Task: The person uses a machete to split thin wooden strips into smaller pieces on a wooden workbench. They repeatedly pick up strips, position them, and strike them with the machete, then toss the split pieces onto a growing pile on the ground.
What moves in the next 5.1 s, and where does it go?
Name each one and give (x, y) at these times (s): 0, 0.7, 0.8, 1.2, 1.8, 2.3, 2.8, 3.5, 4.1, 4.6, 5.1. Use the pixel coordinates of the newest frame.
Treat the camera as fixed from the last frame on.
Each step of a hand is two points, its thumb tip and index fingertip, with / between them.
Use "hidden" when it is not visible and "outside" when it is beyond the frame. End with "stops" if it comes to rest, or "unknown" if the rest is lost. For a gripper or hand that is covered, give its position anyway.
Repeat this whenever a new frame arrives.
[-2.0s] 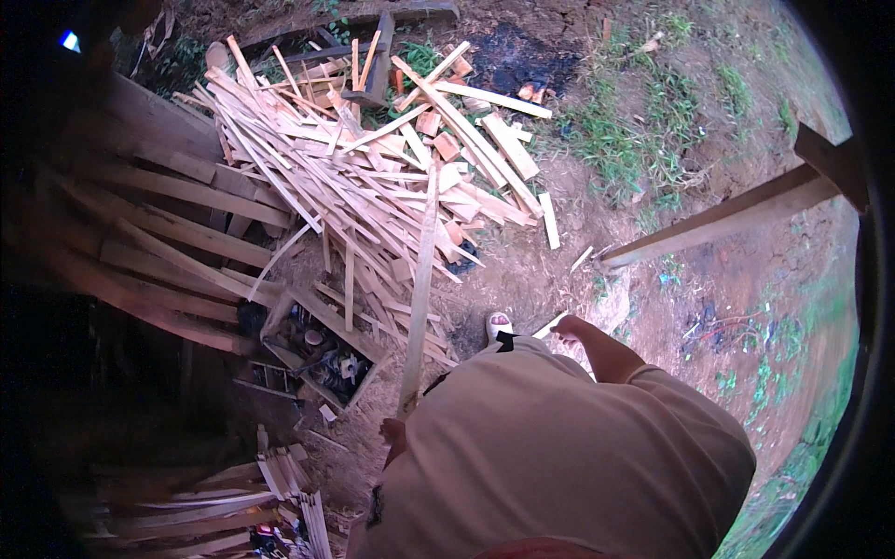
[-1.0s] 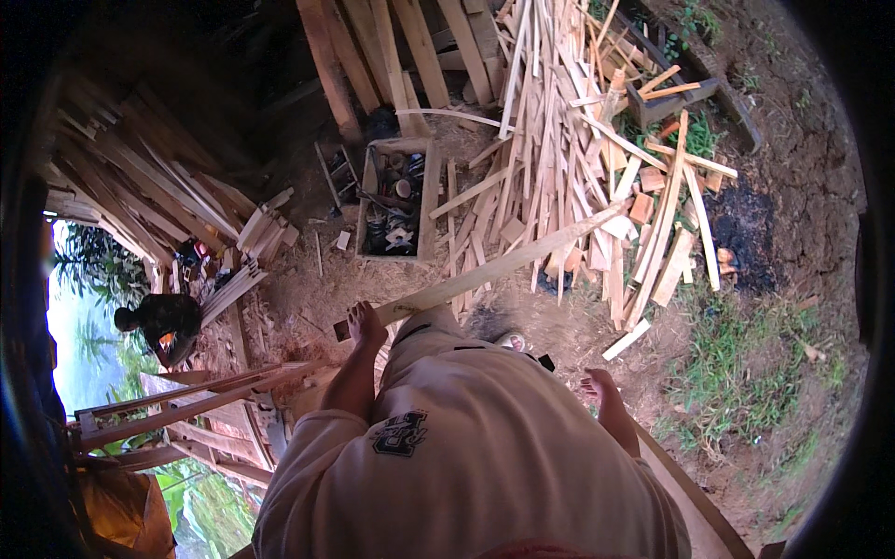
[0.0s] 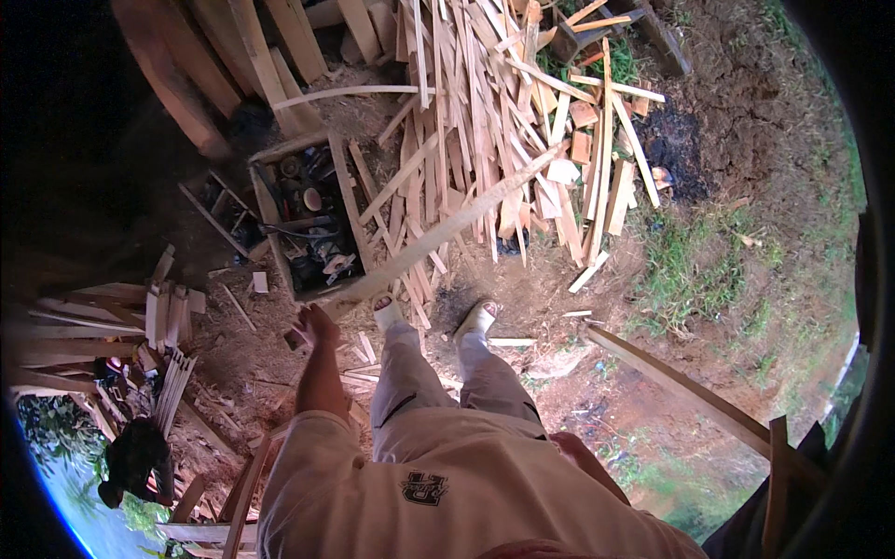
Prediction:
long tapered wooden slat: (441, 233) (445, 176) stops
short pale wooden offcut: (589, 271) (589, 271) (589, 271) (589, 271) (589, 271) (592, 279) (558, 219) (558, 219) (558, 213) (571, 227) (556, 238)
long pointed wooden strip: (606, 151) (606, 151) (606, 151) (606, 151) (606, 151) (606, 151) (610, 182) (612, 192) stops
left hand: (326, 323)/(313, 308) (398, 358)/(397, 366) (406, 342)/(414, 354) (421, 343)/(406, 343) (464, 398)/(428, 409) (481, 380)/(424, 368) (456, 396)/(404, 388) (457, 396)/(404, 385) (458, 401)/(406, 391) (453, 397)/(401, 384) (447, 390)/(392, 375)
right hand: (547, 436)/(544, 441) (544, 423)/(538, 427) (547, 409)/(542, 414) (562, 322)/(557, 326) (570, 287)/(579, 290) (579, 284)/(591, 289) (581, 243)/(595, 243) (593, 259)/(597, 260) (555, 240)/(566, 235) (569, 253)/(570, 248) (553, 260)/(557, 254)

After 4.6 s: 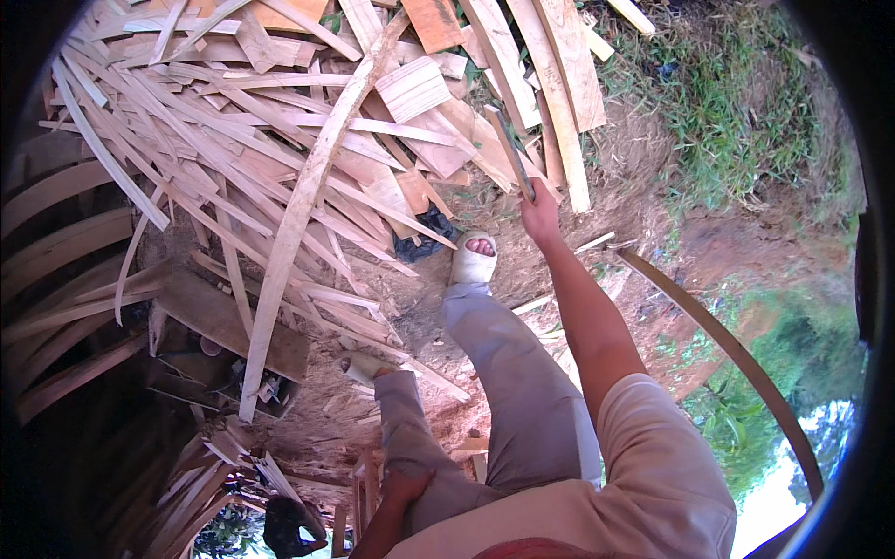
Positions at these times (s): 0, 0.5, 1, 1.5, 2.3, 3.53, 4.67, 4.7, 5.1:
short pale wooden offcut: (510, 154) (482, 207) (448, 264) (465, 151) stops
left hand: (433, 474)/(385, 468) (418, 478)/(370, 469) (411, 477)/(377, 454) (410, 458)/(390, 442) (439, 422)/(445, 412) (412, 455)/(385, 448) (405, 449)/(388, 443) stops
right hand: (528, 201)/(527, 187) (493, 249)/(500, 232) (442, 293)/(446, 293) (483, 297)/(513, 262) (476, 381)/(501, 323) (478, 371)/(502, 316) (469, 371)/(496, 317) (469, 371)/(495, 317) (476, 366)/(500, 313)

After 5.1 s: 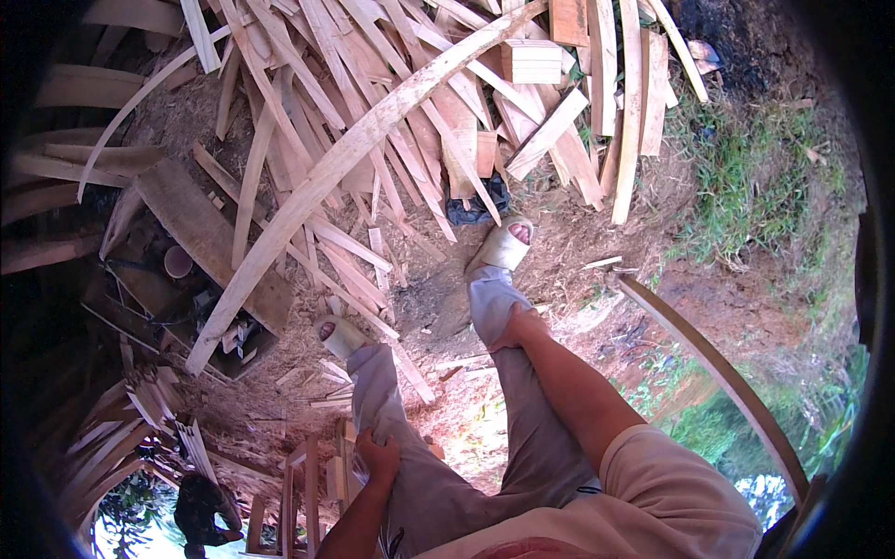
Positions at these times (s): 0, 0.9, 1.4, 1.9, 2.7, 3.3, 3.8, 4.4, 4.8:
long tapered wooden slat: (340, 159) (340, 159) (340, 159) (340, 159) (340, 159) (340, 159) (321, 179) (327, 196) (374, 237)
left hand: (389, 439)/(369, 429) (387, 435)/(372, 430) (392, 433)/(373, 426) (389, 434)/(371, 428) (392, 436)/(374, 431) (400, 445)/(380, 436) (283, 265)/(256, 240) (279, 288)/(271, 273) (296, 410)/(283, 402)
right hand: (494, 351)/(522, 302) (487, 343)/(522, 297) (481, 336)/(515, 290) unknown

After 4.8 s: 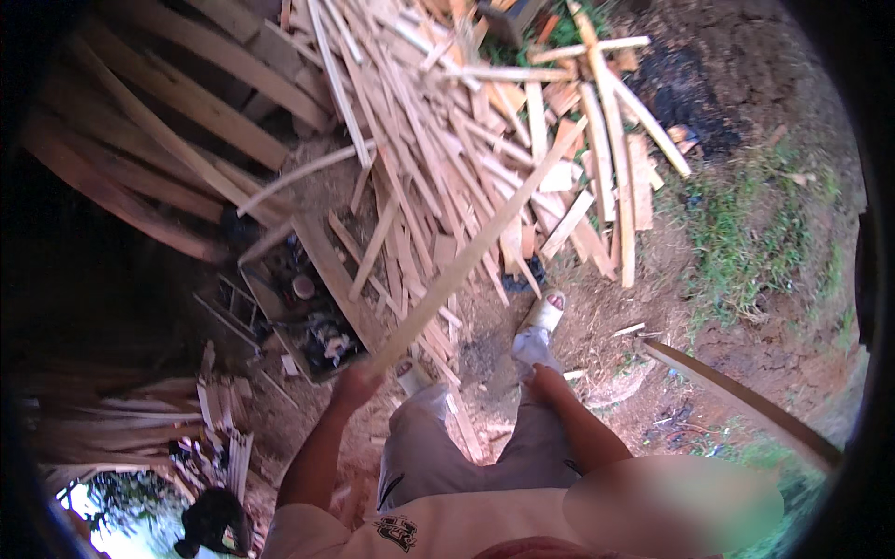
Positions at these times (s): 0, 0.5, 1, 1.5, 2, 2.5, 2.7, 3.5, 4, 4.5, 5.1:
long tapered wooden slat: (454, 273) (448, 296) (408, 338) (462, 282) (464, 248) (418, 249) (392, 254) (406, 295) (482, 325) (474, 314) (482, 312)
left hand: (382, 379)/(372, 376) (362, 402)/(348, 388) (376, 424)/(371, 408) (361, 436)/(354, 422) (392, 477)/(386, 473) (441, 492)/(447, 494) (412, 492)/(417, 493) (344, 499)/(347, 497) (282, 512)/(280, 501) (288, 489)/(289, 464) (301, 467)/(304, 439)
right hand: (523, 383)/(537, 369) (469, 395)/(468, 358) (453, 414)/(445, 393) (482, 399)/(492, 383) (523, 342)/(529, 334) (468, 338)/(479, 336) (424, 358)/(435, 354) (405, 401)/(425, 389) (471, 414)/(489, 411) (488, 416)/(504, 414) (497, 409)/(509, 409)

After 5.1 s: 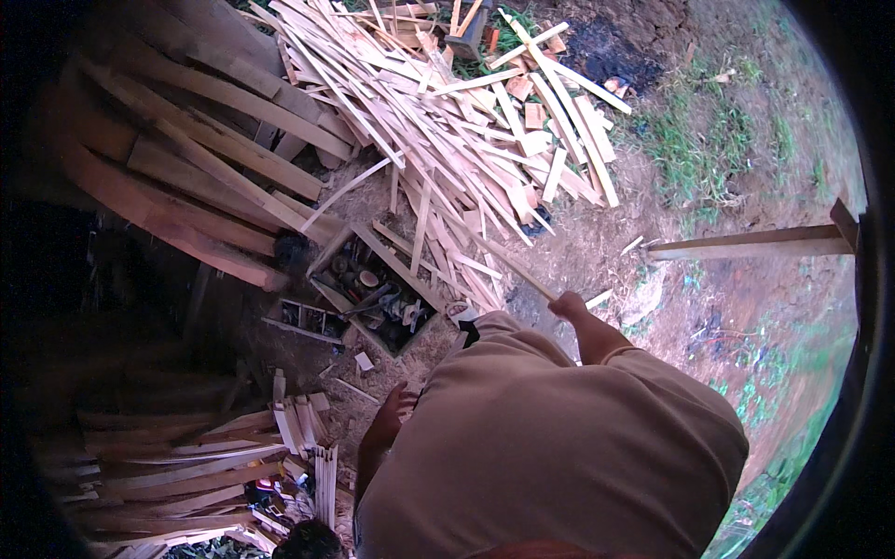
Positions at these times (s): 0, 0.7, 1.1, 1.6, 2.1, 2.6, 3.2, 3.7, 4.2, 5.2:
long tapered wooden slat: (515, 268) (517, 281) (520, 298) (532, 304) (570, 299) (588, 306) (583, 251) (491, 204) (536, 223) (585, 213)
left hand: (415, 396)/(410, 378) (418, 385)/(411, 368) (403, 383)/(396, 366) (400, 388)/(394, 371) (433, 373)/(427, 354) (499, 337)/(496, 334) (480, 308)/(474, 306) (506, 213)/(490, 213) (468, 148)/(487, 148) (505, 181)/(516, 180)
right hand: (552, 306)/(561, 308) (550, 313)/(561, 313) (545, 340)/(555, 341) (552, 357)/(558, 363) (585, 353)/(588, 361) (618, 352)/(621, 358) (625, 294)/(627, 296) (583, 212)/(583, 208) (561, 148)/(555, 139) (554, 45)/(549, 38)

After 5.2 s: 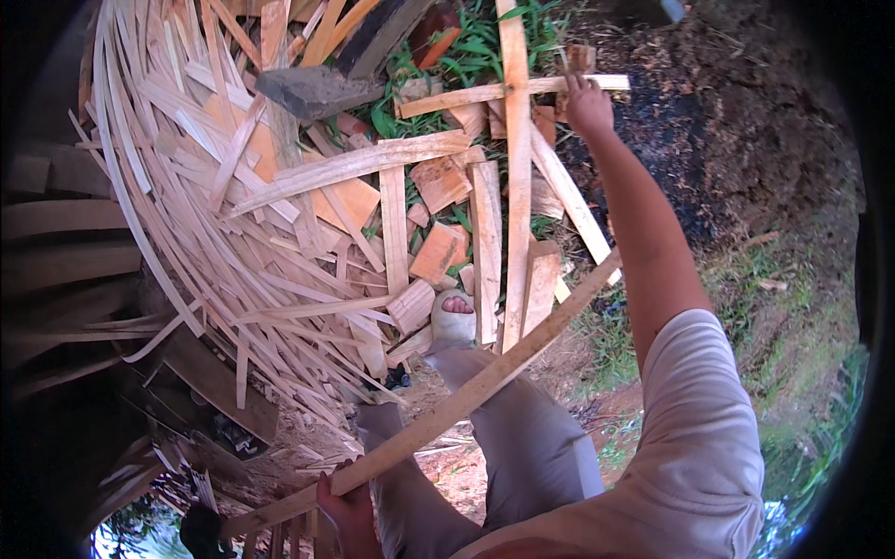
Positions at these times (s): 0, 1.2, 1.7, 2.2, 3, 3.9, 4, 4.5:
long tapered wooden slat: (454, 408) (372, 396) (372, 313) stops
medium orange-tinted wooden stick: (512, 91) (599, 358) (547, 495) (547, 498) (538, 464) (519, 450) (519, 448) (515, 432)
left hand: (316, 474)/(334, 466) (266, 483)/(290, 474) (317, 486)/(317, 466) (306, 459)/(304, 443) (351, 556)/(338, 533) outside outside outside
right hand: (572, 100)/(570, 79) (597, 413)/(608, 407) (536, 505)/(541, 502) (533, 505)/(534, 502) (529, 475)/(531, 471) (510, 455)/(512, 450) (509, 452)/(511, 447) (514, 435)/(517, 429)

